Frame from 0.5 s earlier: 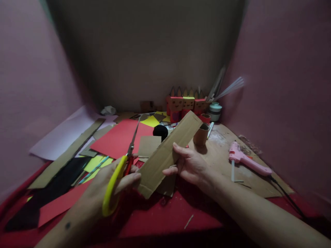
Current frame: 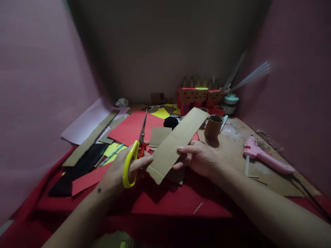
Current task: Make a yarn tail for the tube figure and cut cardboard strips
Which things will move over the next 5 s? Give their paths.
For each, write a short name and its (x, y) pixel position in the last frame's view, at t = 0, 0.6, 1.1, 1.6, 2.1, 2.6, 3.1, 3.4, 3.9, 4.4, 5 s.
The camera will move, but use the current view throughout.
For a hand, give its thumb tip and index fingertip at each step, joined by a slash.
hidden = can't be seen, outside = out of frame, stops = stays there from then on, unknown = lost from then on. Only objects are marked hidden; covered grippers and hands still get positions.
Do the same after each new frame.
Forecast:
scissors with red and yellow handles: (140, 146) (142, 149) (145, 152) (140, 144) (136, 139) stops
brown cardboard strip: (177, 144) (179, 139) (182, 136) (181, 137) (185, 133) (186, 129) (184, 131) (183, 132) (180, 132) stops
left hand: (155, 156)/(150, 159) (158, 162)/(158, 171) (158, 158)/(154, 165) unknown
right hand: (178, 150)/(171, 145) (178, 155)/(169, 141) (179, 145)/(173, 134) (178, 143)/(175, 137) (181, 136)/(179, 135) (182, 132)/(185, 126) (180, 134)/(185, 128) (179, 135)/(184, 129) (177, 139)/(183, 131) (176, 140)/(183, 132) (176, 141)/(182, 133)

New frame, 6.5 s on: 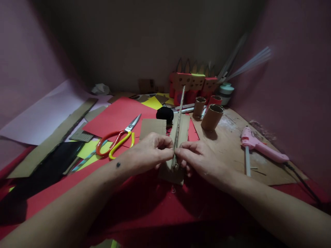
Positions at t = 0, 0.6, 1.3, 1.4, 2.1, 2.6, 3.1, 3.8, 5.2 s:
brown cardboard strip: (178, 127) (178, 127) (178, 125) (177, 125) (181, 126) (177, 129) (177, 131) (178, 134) (174, 132)
left hand: (171, 157)/(171, 160) (175, 160)/(175, 163) (176, 158)/(172, 167) (177, 158)/(173, 167) (175, 157)/(174, 164) (173, 152)/(171, 159) (172, 150)/(170, 156) (172, 151)/(172, 157) (173, 158)/(172, 159)
right hand: (176, 152)/(181, 163) (179, 156)/(183, 165) (179, 156)/(187, 169) (180, 156)/(186, 170) (179, 159)/(182, 169) (175, 161)/(180, 165) (175, 164)/(174, 155) (176, 163)/(174, 161) (178, 155)/(174, 151)

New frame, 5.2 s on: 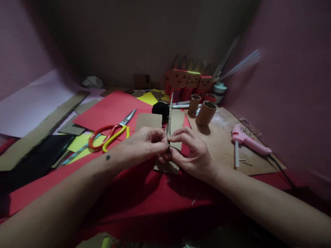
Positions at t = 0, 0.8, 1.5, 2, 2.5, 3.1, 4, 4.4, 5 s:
left hand: (169, 150)/(167, 150) (170, 149)/(168, 152) (171, 150)/(170, 154) (173, 150)/(172, 153) (172, 151)/(171, 155) (174, 153)/(173, 157) (172, 154)/(172, 155) (175, 152)/(174, 155) (174, 151)/(174, 155)
right hand: (173, 147)/(169, 143) (173, 149)/(169, 145) (175, 147)/(178, 153) (177, 148)/(179, 156) (177, 148)/(179, 157) (177, 151)/(181, 159) (178, 151)/(181, 157) (176, 150)/(178, 155) (175, 149)/(178, 156)

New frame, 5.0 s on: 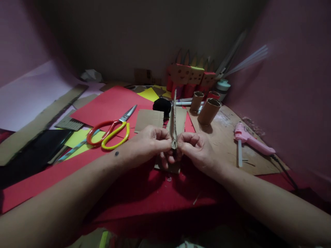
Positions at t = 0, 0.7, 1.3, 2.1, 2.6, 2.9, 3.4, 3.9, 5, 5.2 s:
brown cardboard strip: (173, 123) (173, 122) (171, 123) (172, 121) (175, 120) (175, 119) (179, 118) (184, 110) (182, 112) (183, 112)
left hand: (176, 149)/(176, 153) (176, 149)/(176, 152) (171, 153)/(173, 157) (167, 148)/(168, 155) (172, 148)/(172, 155) (171, 149)/(173, 155) (172, 144)/(166, 150) (171, 142)/(171, 144) stops
right hand: (177, 147)/(180, 154) (176, 147)/(179, 153) (176, 150)/(179, 153) (176, 151)/(180, 155) (175, 147)/(178, 154) (176, 147)/(183, 155) (177, 146)/(187, 154) (178, 145)/(184, 152) (177, 144)/(185, 150) (176, 142)/(183, 146)

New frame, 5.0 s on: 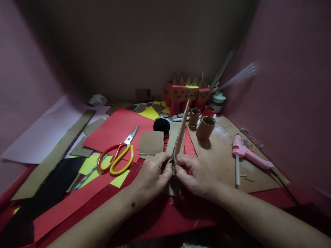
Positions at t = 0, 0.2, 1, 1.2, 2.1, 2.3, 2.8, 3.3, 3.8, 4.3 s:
left hand: (171, 163)/(174, 167) (170, 164)/(173, 168) (176, 176)/(178, 178) (174, 173)/(176, 177) (174, 168)/(174, 174) (173, 168)/(173, 176) (174, 169)/(173, 176) (173, 167)/(173, 175) (173, 167)/(172, 175) (171, 163)/(174, 167)
right hand: (178, 168)/(184, 174) (176, 166)/(182, 171) (180, 167)/(187, 176) (181, 168)/(188, 175) (181, 169)/(187, 179) (180, 169)/(188, 179) (181, 169)/(189, 177) (182, 168)/(191, 178) (180, 169)/(188, 178) (181, 165)/(187, 175)

